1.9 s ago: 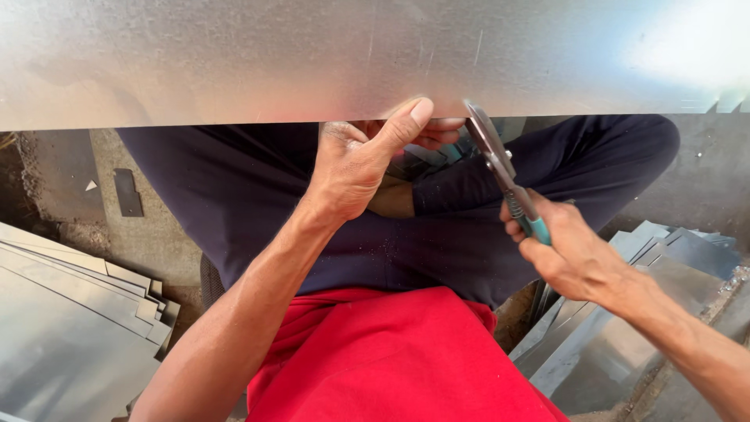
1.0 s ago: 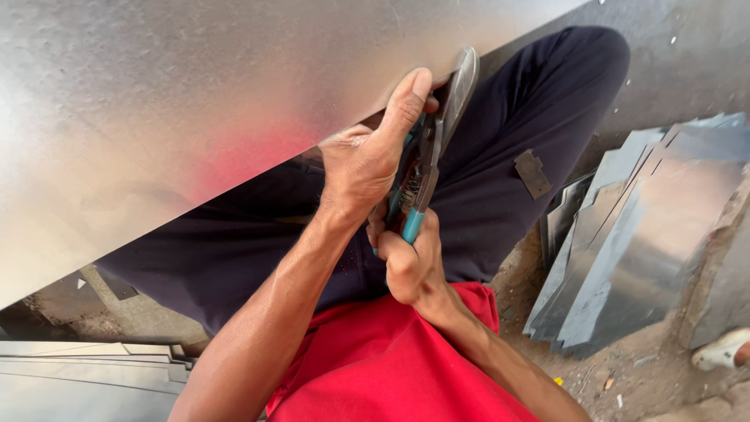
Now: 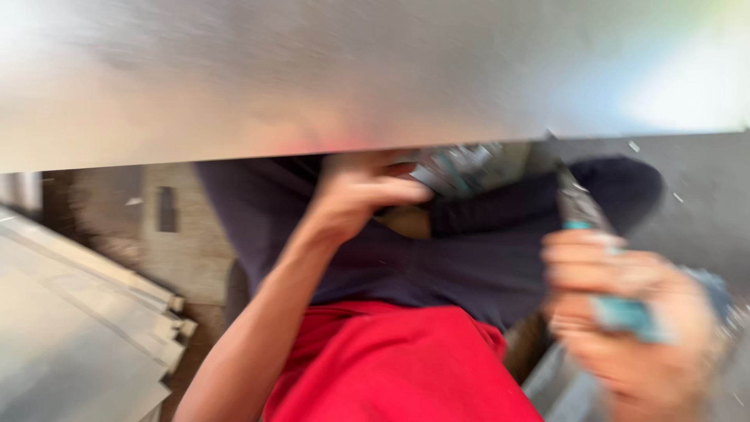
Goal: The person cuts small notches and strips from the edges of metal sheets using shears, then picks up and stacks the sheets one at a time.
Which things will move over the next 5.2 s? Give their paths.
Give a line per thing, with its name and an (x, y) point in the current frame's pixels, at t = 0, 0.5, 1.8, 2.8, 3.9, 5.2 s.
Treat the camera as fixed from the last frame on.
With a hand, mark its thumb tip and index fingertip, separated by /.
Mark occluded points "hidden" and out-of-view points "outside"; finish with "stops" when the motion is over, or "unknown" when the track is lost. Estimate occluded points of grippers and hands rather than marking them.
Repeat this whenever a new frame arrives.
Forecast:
metal shears with teal handles: (592, 240) (518, 166) (450, 207) (514, 307) (481, 287) (481, 287)
large metal sheet with a ring dimple: (363, 73) (224, 95) (266, 105) (303, 102) (274, 91) (410, 27)
left hand: (411, 196)/(405, 137) (216, 147)/(239, 149) (407, 132)/(412, 118) (440, 127)/(437, 132) (137, 179)/(141, 187) (490, 136)/(489, 149)
right hand: (613, 281)/(592, 255) (486, 255)/(470, 245) (422, 273)/(410, 254) (509, 348)/(514, 342) (435, 95)/(443, 114) (590, 186)/(569, 180)

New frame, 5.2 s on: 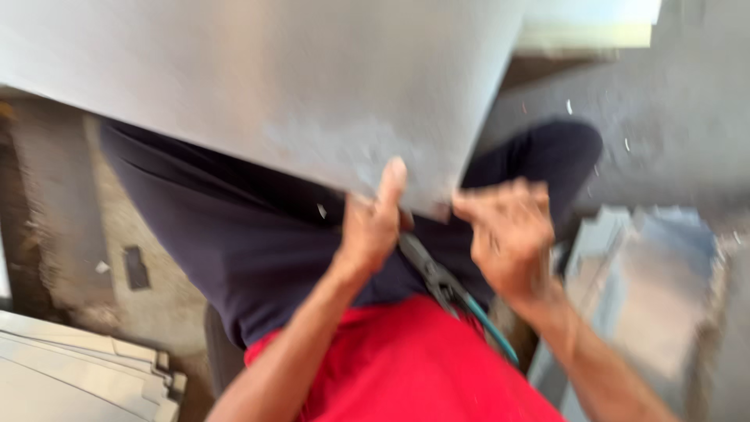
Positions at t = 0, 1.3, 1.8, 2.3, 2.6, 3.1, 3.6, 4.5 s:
metal shears with teal handles: (449, 290) (449, 290) (532, 267) (514, 252) (511, 249) (511, 235) (465, 282) (355, 232)
large metal sheet with a ring dimple: (293, 82) (292, 79) (391, 81) (432, 86) (441, 91) (437, 98) (310, 134) (200, 154)
left hand: (396, 160)/(405, 169) (334, 165)/(341, 170) (504, 163)/(502, 165) (519, 161)/(515, 162) (519, 162)/(516, 161) (521, 168)/(517, 164) (249, 184)/(255, 191) (230, 252)/(243, 247)
right hand: (494, 186)/(474, 185) (515, 359)/(516, 307) (518, 333)/(503, 302) (502, 324)/(474, 290) (504, 327)/(478, 284) (497, 298)/(485, 296) (483, 320)/(471, 312) (387, 277)/(380, 276)

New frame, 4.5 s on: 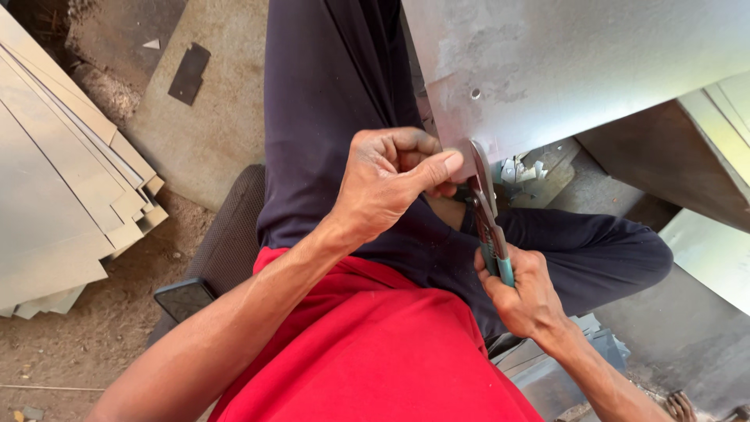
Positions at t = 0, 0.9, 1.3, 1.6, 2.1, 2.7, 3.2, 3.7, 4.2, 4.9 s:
metal shears with teal handles: (487, 217) (491, 188) (558, 270) (535, 217) (544, 139) (536, 242) (552, 275) (564, 271) (533, 228) (534, 212)
large metal sheet with a ring dimple: (551, 59) (592, 25) (592, 25) (581, 6) outside (601, 25) (707, 130) (673, 115) (608, 66) (596, 67)
small rectangular metal offcut: (461, 161) (447, 145) hidden hidden hidden hidden hidden hidden hidden hidden
left hand: (451, 160)/(452, 162) (445, 171)/(441, 171) (506, 174)/(492, 138) (466, 95)/(474, 101) (448, 78)/(457, 47) (580, 162)/(574, 158) (665, 247)/(653, 243) (651, 245)/(643, 243) (548, 157)/(551, 145) (552, 137)/(552, 127)
right hand: (492, 277)/(482, 270) (501, 253)/(499, 248) (546, 296)/(535, 289) (557, 272)/(531, 239) (580, 195)/(557, 176) (500, 301)/(482, 266) (508, 308)/(524, 270) (521, 294)/(518, 275) (543, 287)/(531, 263) (540, 269)/(536, 263)

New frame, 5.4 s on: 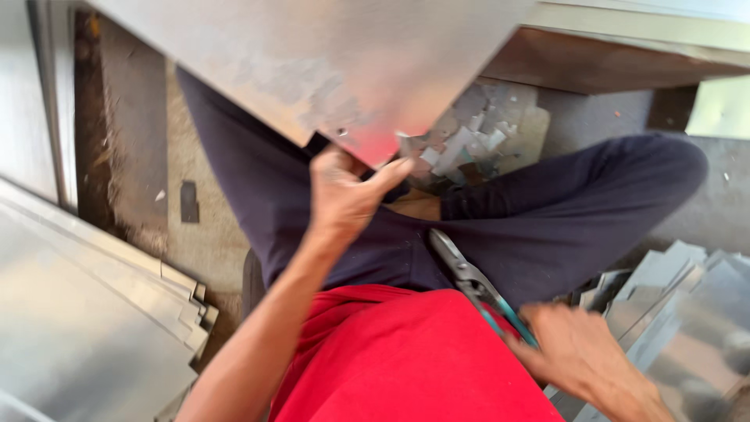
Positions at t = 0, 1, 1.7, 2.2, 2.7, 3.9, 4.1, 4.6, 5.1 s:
metal shears with teal handles: (476, 285) (448, 261) stops
large metal sheet with a ring dimple: (340, 59) outside outside outside hidden hidden hidden hidden hidden
large metal sheet with a dark streak: (721, 108) (721, 108) (721, 108) (721, 108) (721, 108) outside outside outside outside
left hand: (405, 163)/(393, 140) (340, 59)/(340, 92) outside (507, 57)/(478, 78) outside outside outside outside (716, 32)/(668, 82)
right hand: (511, 334)/(532, 332) (432, 233)/(426, 207) (537, 169)/(523, 202) (621, 256)/(611, 260) outside outside outside (597, 309)/(584, 298) (568, 289)/(555, 285)

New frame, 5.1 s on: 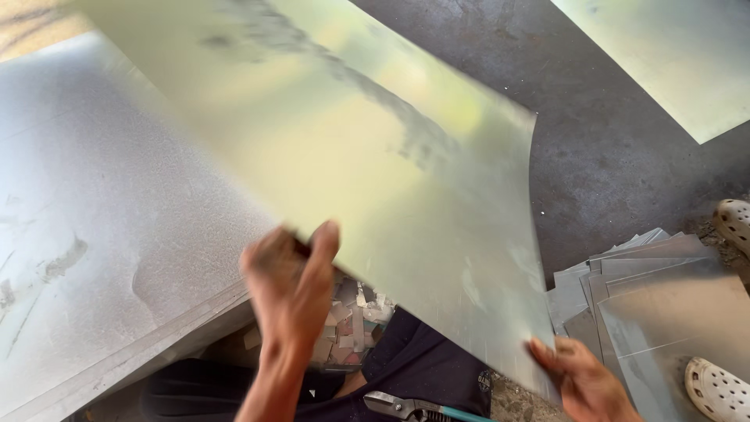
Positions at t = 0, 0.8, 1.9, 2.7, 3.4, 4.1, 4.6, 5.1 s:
metal shears with teal handles: (422, 410) (422, 410) (422, 410) (422, 410) (422, 410) (473, 404) (512, 398) (378, 410)
large metal sheet with a dark streak: (363, 152) (212, 243) (271, 257) (321, 244) (321, 244) (321, 244) (292, 312) (253, 376)
small dark metal marking template: hidden hidden (471, 295) (493, 273) (512, 255) (496, 291) stops
left hand: (326, 229)/(317, 268) (230, 327)/(223, 320) (399, 299)/(400, 241) (392, 295)/(426, 247) (396, 294)/(428, 248) (467, 368)/(459, 330) (330, 369)/(336, 363) outside/(342, 419)
right hand: (546, 340)/(539, 342) (460, 246)/(459, 273) (471, 306)/(465, 295) (521, 247)/(522, 242) (505, 256)/(510, 244) (514, 333)/(518, 312) (565, 417)/(535, 386) (476, 419)/(457, 409)

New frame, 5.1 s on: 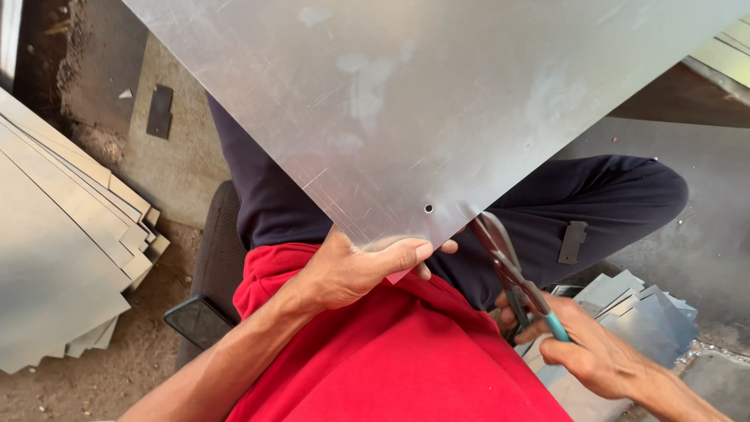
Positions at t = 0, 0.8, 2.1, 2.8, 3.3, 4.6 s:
metal shears with teal handles: (519, 284) (562, 297) (546, 283) (611, 261) (566, 298) (610, 274)
large metal sheet with a dark streak: (410, 100) (464, 116) (533, 107) (598, 68) (593, 42) (594, 72)
left hand: (424, 246)/(437, 237) (460, 236)/(454, 223) (598, 244)/(583, 236) (630, 273)/(620, 241) outside/(716, 253) (666, 230)/(653, 218)
right hand: (546, 348)/(501, 308) (566, 354)/(545, 329) (504, 315)/(497, 295) (573, 296)/(562, 287) (521, 329)/(515, 323) (563, 309)/(548, 299)

